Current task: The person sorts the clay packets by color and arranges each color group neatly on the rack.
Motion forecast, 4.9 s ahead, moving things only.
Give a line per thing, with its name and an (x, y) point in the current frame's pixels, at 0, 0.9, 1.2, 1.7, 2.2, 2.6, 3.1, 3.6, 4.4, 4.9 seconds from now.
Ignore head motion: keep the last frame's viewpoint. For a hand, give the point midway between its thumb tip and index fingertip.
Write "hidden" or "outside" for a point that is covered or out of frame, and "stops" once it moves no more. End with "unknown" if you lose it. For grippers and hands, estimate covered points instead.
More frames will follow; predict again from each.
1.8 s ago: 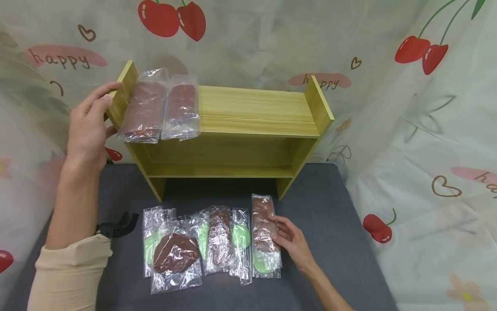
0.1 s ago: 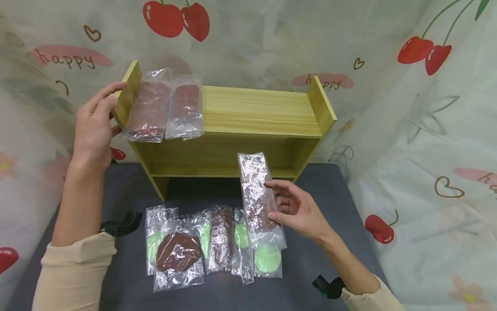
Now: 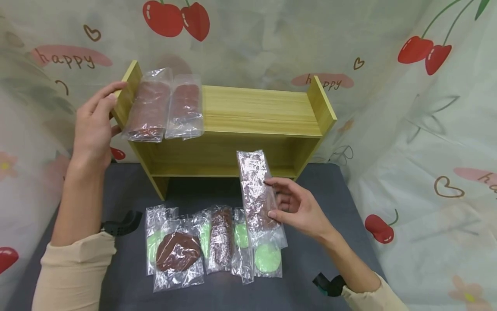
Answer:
rectangular brown clay packet: (259, 198) (252, 159) (245, 143) (236, 123) (226, 109) (221, 109) stops
right hand: (267, 197) (260, 155) (252, 140) (244, 120) (233, 106) (227, 107) (223, 107) (226, 105) (240, 118) (248, 143)

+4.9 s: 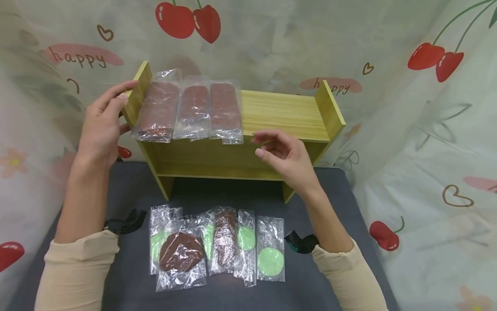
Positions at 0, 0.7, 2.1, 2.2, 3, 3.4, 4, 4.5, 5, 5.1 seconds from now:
right hand: (255, 145) (256, 176) (245, 214) (245, 216) (237, 226) (234, 229) (227, 230) stops

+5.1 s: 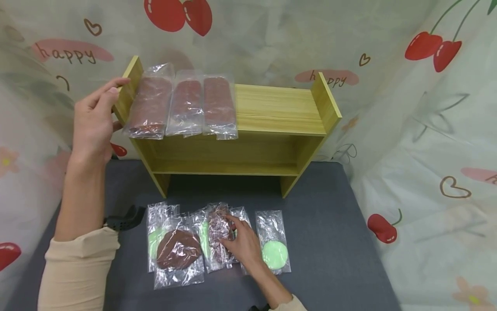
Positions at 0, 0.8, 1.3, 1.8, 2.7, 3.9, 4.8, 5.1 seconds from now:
oblong brown clay packet: (220, 235) (217, 234) (217, 237) (219, 232) (236, 216) (266, 194) (297, 161) (312, 135)
right hand: (224, 224) (223, 225) (221, 226) (225, 222) (246, 204) (277, 183) (308, 144) (325, 122)

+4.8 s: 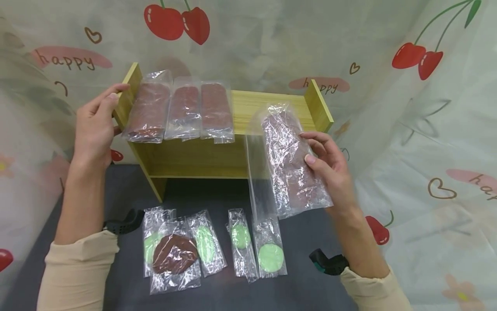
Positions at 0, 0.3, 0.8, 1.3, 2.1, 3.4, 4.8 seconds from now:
oblong brown clay packet: (292, 162) (306, 137) (300, 111) (283, 106) (253, 112) stops
right hand: (302, 146) (318, 126) (311, 100) (291, 94) (260, 100) (260, 103) (269, 131)

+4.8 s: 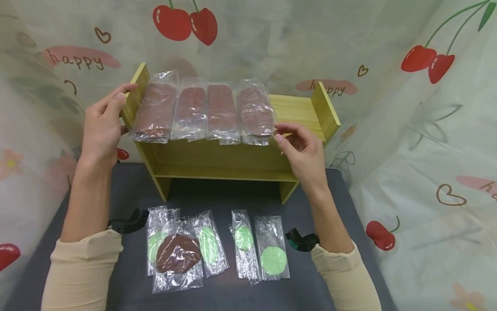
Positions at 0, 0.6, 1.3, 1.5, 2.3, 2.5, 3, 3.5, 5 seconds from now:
right hand: (275, 133) (261, 164) (229, 199) (223, 204) (206, 223) (203, 229) (195, 238) (191, 243) (189, 241)

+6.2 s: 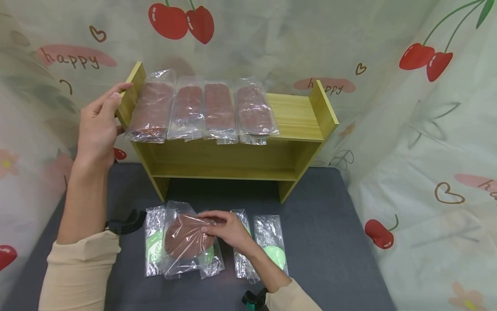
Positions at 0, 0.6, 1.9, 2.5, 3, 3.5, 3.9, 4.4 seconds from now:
round brown clay packet: (189, 238) (202, 225) (251, 203) (287, 185) (330, 168) (365, 139) (362, 107) (320, 99)
right hand: (202, 221) (217, 212) (268, 190) (306, 169) (348, 153) (387, 125) (390, 94) (343, 88)

